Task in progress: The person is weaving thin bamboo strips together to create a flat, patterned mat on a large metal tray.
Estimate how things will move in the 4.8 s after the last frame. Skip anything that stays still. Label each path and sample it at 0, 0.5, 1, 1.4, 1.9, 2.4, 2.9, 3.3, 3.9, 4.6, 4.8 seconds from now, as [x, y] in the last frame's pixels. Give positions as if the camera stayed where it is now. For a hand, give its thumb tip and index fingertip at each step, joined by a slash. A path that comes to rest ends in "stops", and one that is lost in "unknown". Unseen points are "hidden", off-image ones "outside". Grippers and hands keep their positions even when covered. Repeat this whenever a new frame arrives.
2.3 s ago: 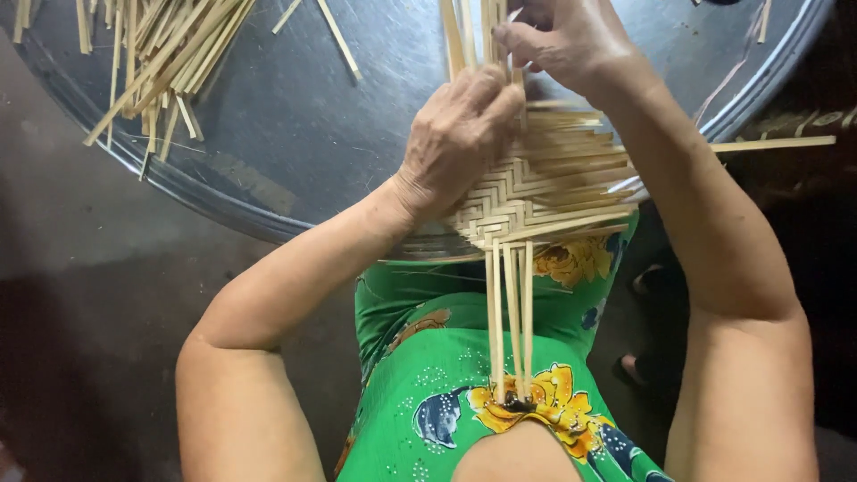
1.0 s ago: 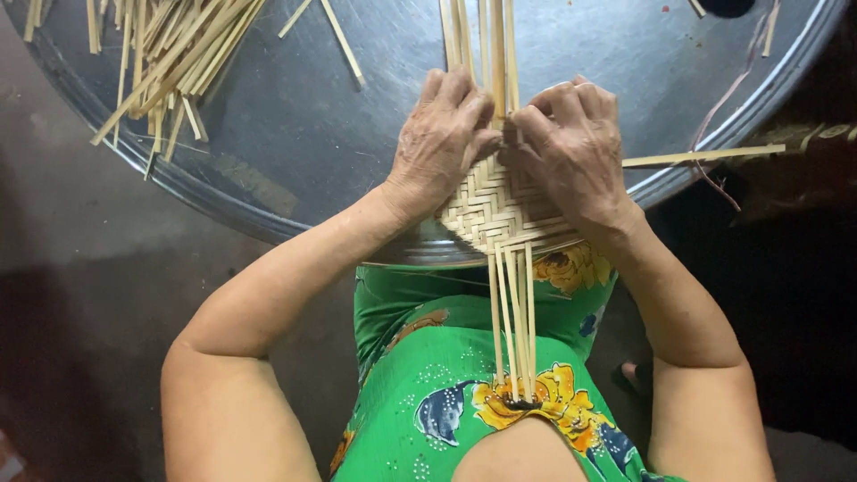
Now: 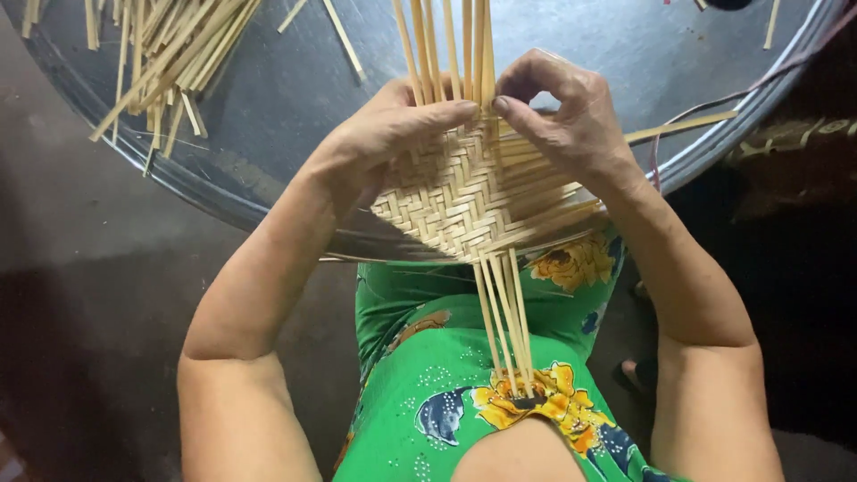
partly woven bamboo mat: [458, 185] [450, 178] [451, 179] [443, 173] [448, 177] [445, 186] [445, 188] [444, 187] [450, 185] stops
left hand: [472, 107]/[478, 102] [478, 86]/[479, 83] [472, 86]/[480, 88] [417, 105]/[414, 83] [424, 102]/[415, 103] [415, 111]/[404, 112] [420, 107]/[395, 118] [428, 105]/[399, 117] [411, 121]/[402, 118] stops
right hand: [495, 100]/[503, 100] [481, 90]/[496, 92] [480, 94]/[491, 91] [485, 89]/[481, 78] [432, 81]/[436, 52] [430, 93]/[447, 92] [436, 67]/[445, 65] [431, 65]/[439, 30] [427, 87]/[434, 60] [423, 101]/[421, 93] [437, 77]/[443, 56]

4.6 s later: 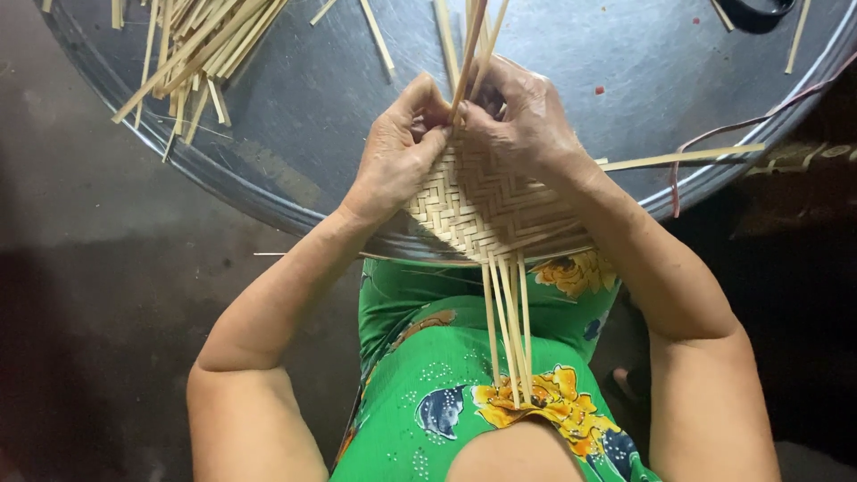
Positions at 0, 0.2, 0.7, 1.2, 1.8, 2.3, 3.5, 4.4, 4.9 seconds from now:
partly woven bamboo mat: [481, 191] [482, 189] [485, 187] [485, 189] [482, 191] [496, 186] [501, 190] [511, 186] [513, 187]
left hand: [451, 124]/[438, 128] [452, 123]/[440, 125] [454, 122]/[458, 130] [456, 123]/[457, 131] [454, 117]/[454, 125] [471, 102]/[490, 115] [482, 108]/[488, 105] [481, 146]/[480, 106] [467, 147]/[483, 108]
right hand: [458, 105]/[457, 97] [475, 82]/[485, 63] [472, 86]/[480, 109] [496, 116]/[515, 137] [497, 122]/[517, 137] [497, 122]/[518, 132] [492, 127]/[491, 114] [528, 108]/[528, 118] [534, 113]/[529, 113]

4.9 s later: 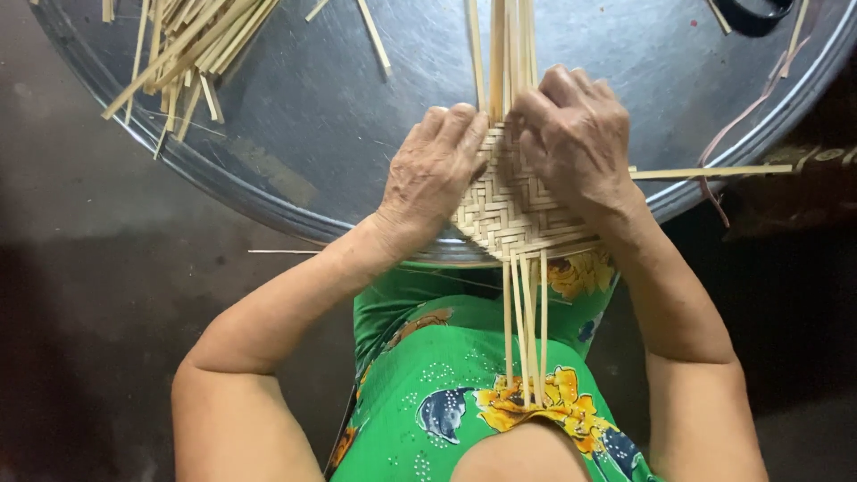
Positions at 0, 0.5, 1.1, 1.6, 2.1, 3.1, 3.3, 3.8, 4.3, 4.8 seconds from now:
partly woven bamboo mat: [512, 190] [511, 186] [511, 189] [509, 181] [511, 181] [511, 183] [506, 182] [502, 178] [498, 184] [493, 185]
left hand: [466, 149]/[482, 110] [482, 143]/[490, 107] [470, 139]/[492, 107] [547, 127]/[542, 114] [547, 105]/[552, 93] [517, 100]/[532, 104] [526, 98]/[532, 102] [518, 105]/[518, 103] [525, 136]/[509, 103] [527, 137]/[506, 104]
right hand: [534, 116]/[529, 116] [499, 108]/[513, 103] [540, 91]/[545, 83] [589, 83]/[582, 101] outside/[557, 21] [577, 82]/[585, 83] [565, 122]/[575, 116] [571, 114]/[603, 65] [530, 146]/[542, 108] [534, 144]/[541, 117]

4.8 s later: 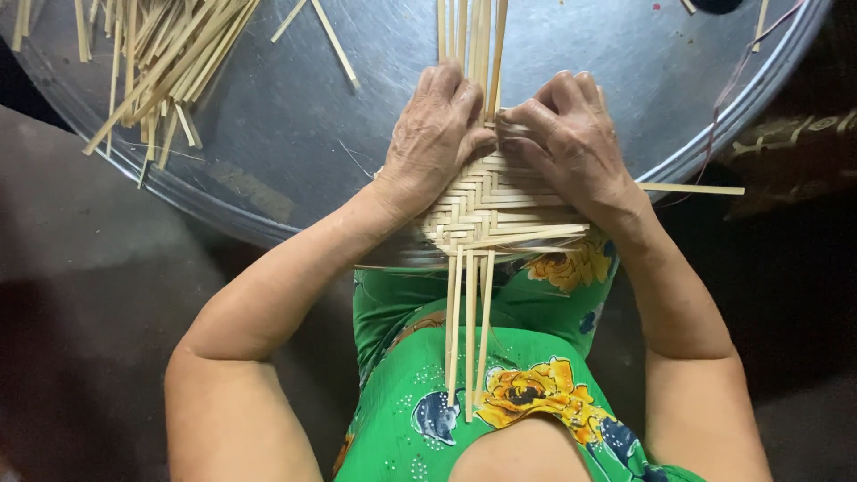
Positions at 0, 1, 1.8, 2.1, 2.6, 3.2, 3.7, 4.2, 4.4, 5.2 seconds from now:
partly woven bamboo mat: [469, 185] [447, 124] [446, 121] [450, 120] [449, 124] [448, 124] [450, 119] [450, 112] [443, 137] [463, 97]
left hand: [499, 135]/[474, 104] [415, 42]/[408, 30] [351, 186]/[273, 145] [314, 212]/[240, 180] [256, 200]/[216, 186] [207, 224]/[179, 219] [177, 282]/[147, 275] [352, 137]/[310, 58] [389, 107]/[380, 74] [406, 57]/[394, 32]
right hand: [506, 141]/[510, 114] [532, 97]/[528, 53] [537, 142]/[528, 135] [559, 119]/[556, 121] [555, 119]/[551, 125] [550, 122]/[551, 127] [515, 219]/[545, 201] [539, 195]/[553, 192] [531, 215]/[550, 218] [596, 96]/[598, 89]

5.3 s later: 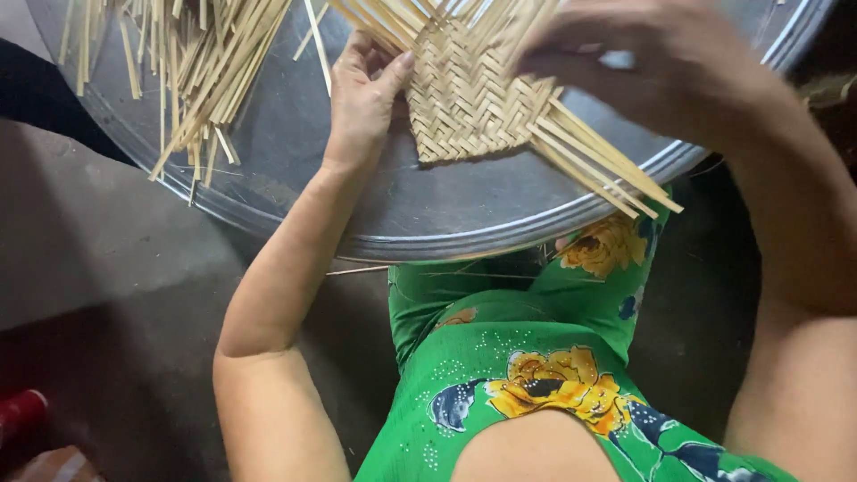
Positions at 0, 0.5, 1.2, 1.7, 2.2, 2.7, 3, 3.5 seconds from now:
partly woven bamboo mat: [471, 84] [470, 87] [471, 119] stops
left hand: [415, 53]/[404, 37] [399, 73]/[406, 36] [423, 61]/[420, 74] [419, 51]/[417, 72] [422, 52]/[420, 68] [416, 50]/[412, 70] [420, 48]/[415, 69] [407, 47]/[422, 31]
right hand: [540, 59]/[532, 59] [375, 33]/[369, 17] [447, 20]/[453, 37] [464, 42]/[469, 46] [460, 39]/[466, 45] [459, 41]/[468, 47] [467, 48]/[465, 53] [451, 41]/[461, 38]

